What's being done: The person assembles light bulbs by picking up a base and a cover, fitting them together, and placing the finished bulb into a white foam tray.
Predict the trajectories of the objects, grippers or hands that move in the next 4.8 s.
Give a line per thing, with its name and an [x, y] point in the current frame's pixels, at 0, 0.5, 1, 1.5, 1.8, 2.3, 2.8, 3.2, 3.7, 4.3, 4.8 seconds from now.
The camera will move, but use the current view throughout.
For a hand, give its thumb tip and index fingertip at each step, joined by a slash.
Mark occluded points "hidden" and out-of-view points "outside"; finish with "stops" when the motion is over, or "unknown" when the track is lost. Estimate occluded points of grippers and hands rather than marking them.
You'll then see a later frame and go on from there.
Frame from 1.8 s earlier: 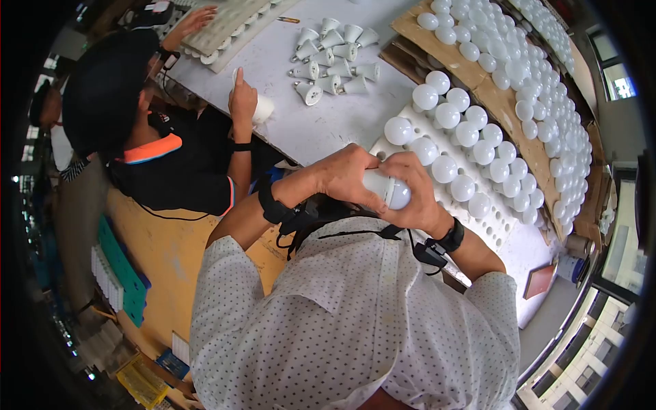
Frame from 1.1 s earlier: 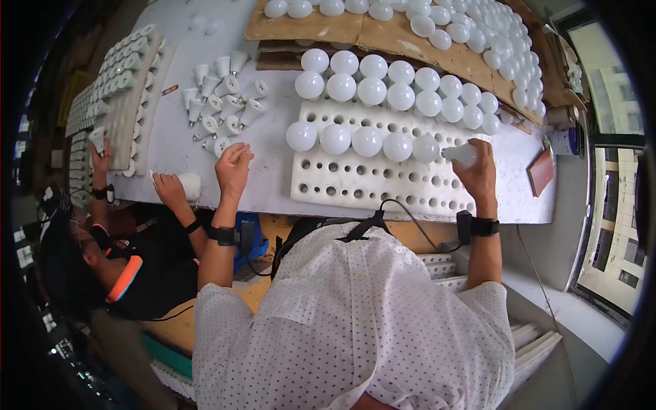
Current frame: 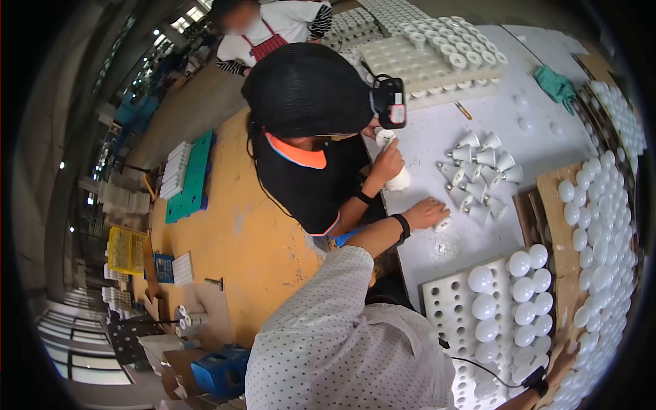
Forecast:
white bulb base: [440, 220] [452, 247] [439, 292] [433, 300] [427, 321] [482, 399] hidden hidden hidden hidden hidden
white dome bulb cover: hidden [510, 343] [460, 318] [445, 317] [435, 339] outside [484, 404] stops
white bulb base: hidden hidden hidden hidden [436, 187] [436, 187] [436, 187] [438, 194] [440, 218] [462, 303] [451, 313]
white dome bulb cover: hidden hidden hidden hidden hidden hidden hidden hidden [568, 335] [486, 339] [466, 337]
left hand: [437, 216]/[441, 212] [448, 264]/[461, 249] [425, 312]/[437, 295] [419, 317]/[431, 297] [413, 338]/[433, 319] [455, 344]/[470, 331] [454, 244]/[456, 236] [429, 191]/[443, 181] [431, 217]/[439, 208] [459, 323]/[464, 313] [443, 335]/[452, 322]
right hand: [569, 343]/[579, 341] [496, 349]/[527, 327] [436, 325]/[469, 299] [423, 325]/[455, 294] [419, 333]/[438, 324] [471, 405]/outside [512, 404]/[526, 400] [573, 314]/[590, 306] [565, 330]/[577, 331] [464, 342]/[505, 319] [442, 343]/[476, 317]

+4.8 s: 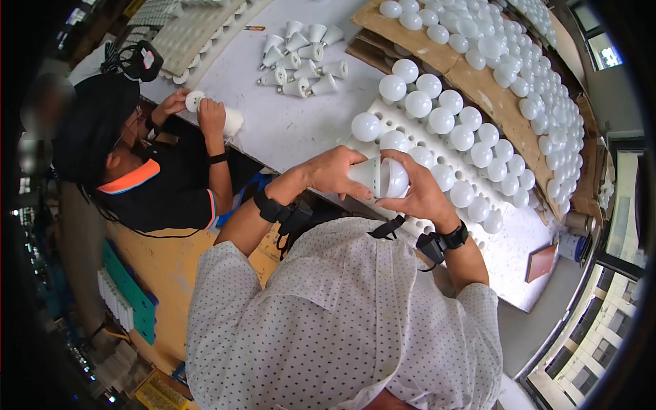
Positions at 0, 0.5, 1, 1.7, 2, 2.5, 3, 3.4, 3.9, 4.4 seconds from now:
white bulb base: [366, 175] [368, 182] [371, 185] [470, 216] hidden hidden hidden hidden hidden hidden
white dome bulb cover: [395, 178] [388, 188] [390, 193] [495, 234] [502, 230] stops
white bulb base: hidden hidden hidden [304, 109] [304, 109] [304, 109] [304, 109] [299, 129] [323, 158] [324, 183]
white dome bulb cover: hidden hidden hidden hidden hidden hidden hidden hidden [415, 164] [368, 175]
left hand: [370, 197]/[371, 181] [374, 206]/[371, 182] [380, 207]/[370, 185] [400, 198]/[403, 172] [359, 141]/[356, 133] [280, 123]/[279, 112] [282, 124]/[289, 105] [298, 136]/[295, 125] [329, 178]/[334, 163] [332, 205]/[337, 183]
right hand: [380, 205]/[385, 155] [370, 202]/[376, 164] [373, 203]/[378, 169] [473, 232]/[505, 219] [493, 234]/[509, 221] [529, 107]/[543, 99] [513, 107]/[516, 88] [529, 102]/[536, 96] [391, 194]/[399, 139] [345, 209]/[345, 157]

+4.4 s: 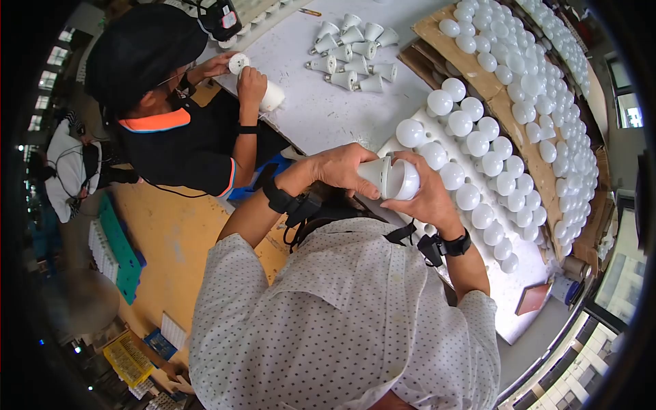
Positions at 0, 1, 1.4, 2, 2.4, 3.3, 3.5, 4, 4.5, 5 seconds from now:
white bulb base: [375, 176] [378, 201] hidden hidden hidden hidden hidden hidden hidden hidden
white dome bulb cover: [404, 179] [396, 207] [393, 149] stops
white bulb base: hidden hidden [327, 87] [334, 103] [329, 120] [362, 156] [362, 167] [360, 176] [378, 188] hidden
white dome bulb cover: hidden hidden hidden hidden [488, 69] [410, 163] [397, 171] [382, 181] [399, 198] [417, 168]
left hand: [377, 199]/[380, 180] [379, 218]/[380, 202] [333, 135]/[334, 125] [323, 104]/[330, 94] [325, 130]/[324, 115] [367, 179]/[373, 159] [366, 189]/[371, 168] [362, 198]/[364, 175] [377, 211]/[377, 193] [356, 131]/[355, 122]
right hand: [386, 206]/[397, 156] [384, 216]/[397, 190] [387, 171]/[385, 140] [482, 71]/[491, 60] [479, 69]/[493, 58] [389, 191]/[404, 136] [378, 199]/[389, 146] [363, 200]/[368, 152] [384, 207]/[394, 180] [410, 188]/[409, 159]

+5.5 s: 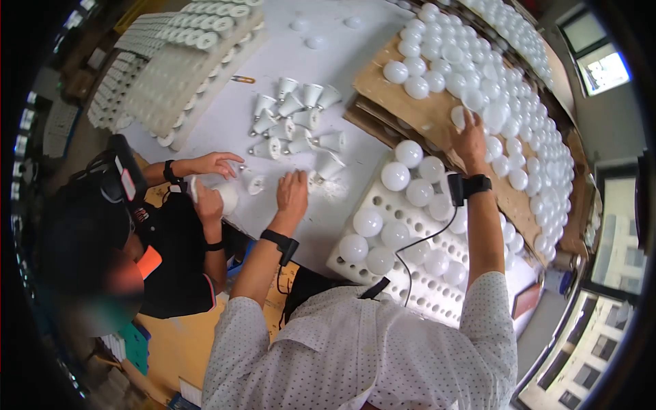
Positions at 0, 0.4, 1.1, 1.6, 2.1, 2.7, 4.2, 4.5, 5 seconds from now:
white bulb base: [311, 181] [312, 196] [332, 283] [333, 300] [339, 299] [357, 318] hidden hidden hidden
white dome bulb cover: [461, 117] [462, 118] [377, 283] [356, 302] [357, 306] [372, 324] [406, 274] stops
white bulb base: hidden hidden hidden hidden hidden [276, 225] [306, 198] [296, 212] [393, 327]
white dome bulb cover: hidden hidden hidden hidden hidden hidden hidden [506, 149] [452, 281]
left hand: [302, 189]/[303, 175] [309, 203]/[304, 195] [336, 311]/[342, 279] [335, 323]/[333, 297] [347, 320]/[339, 293] [361, 333]/[360, 307] [292, 204]/[293, 192] [293, 220]/[284, 207] [371, 302]/[386, 272]
right hand: [454, 126]/[467, 109] [452, 119]/[467, 106] [367, 307]/[370, 265] [347, 324]/[342, 285] [344, 314]/[339, 298] [358, 327]/[363, 319] [488, 152]/[502, 143] [495, 146]/[510, 146] [453, 304]/[454, 252]

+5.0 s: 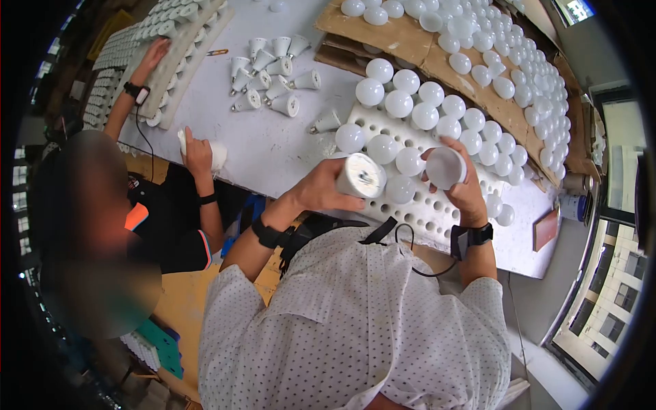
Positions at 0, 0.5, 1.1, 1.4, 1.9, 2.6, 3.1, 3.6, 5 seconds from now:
white bulb base: [360, 176] [374, 220] [371, 225] [381, 227] [396, 231] [411, 237] [411, 240] hidden hidden
white dome bulb cover: [446, 168] [403, 212] [389, 217] [394, 221] [400, 228] [408, 237] [407, 242] [407, 238] [413, 235]
left hand: [360, 206]/[371, 173] [369, 234]/[375, 205] [382, 235]/[371, 204] [384, 235]/[376, 204] [390, 237]/[379, 210] [393, 243]/[393, 213] [399, 250]/[395, 220] [405, 249]/[399, 219] [410, 251]/[394, 233]
right hand: [452, 190]/[441, 142] [392, 238]/[391, 189] [374, 242]/[378, 194] [382, 234]/[384, 199] [387, 238]/[388, 209] [393, 243]/[396, 220] [392, 244]/[399, 228] stops

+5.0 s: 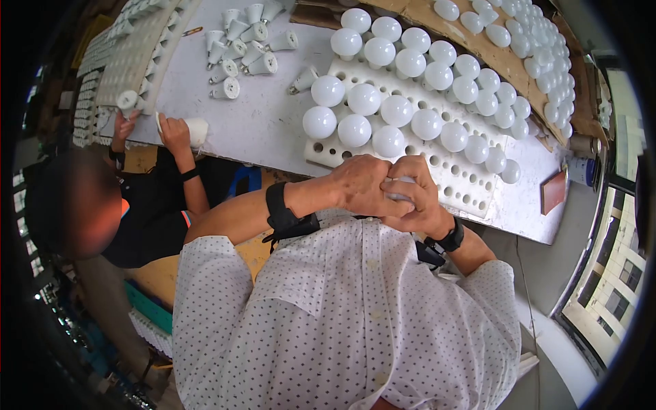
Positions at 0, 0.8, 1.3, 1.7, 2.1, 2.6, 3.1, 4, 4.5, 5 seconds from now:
white bulb base: hidden [378, 204] [391, 187] [384, 177] [380, 178] [378, 180] [382, 183] [389, 186] [388, 183] [386, 180]
white dome bulb cover: [401, 190] [407, 209] [410, 198] [403, 181] [398, 192] [395, 189] [396, 188] [404, 190] [393, 189] [408, 164]
left hand: [400, 210]/[382, 190] [407, 202]/[398, 206] [404, 211]/[398, 185] [400, 206]/[383, 177] [399, 203]/[388, 177] [390, 205]/[380, 178] [388, 205]/[369, 186] [396, 203]/[373, 188] [394, 205]/[376, 189] [397, 133]/[417, 179]
right hand: [385, 204]/[385, 182] [387, 212]/[395, 178] [384, 209]/[404, 168] [380, 210]/[394, 152] [380, 210]/[388, 159] [381, 201]/[386, 159] [376, 201]/[384, 168] [385, 197]/[393, 171] [382, 193]/[386, 169] [394, 196]/[406, 140]

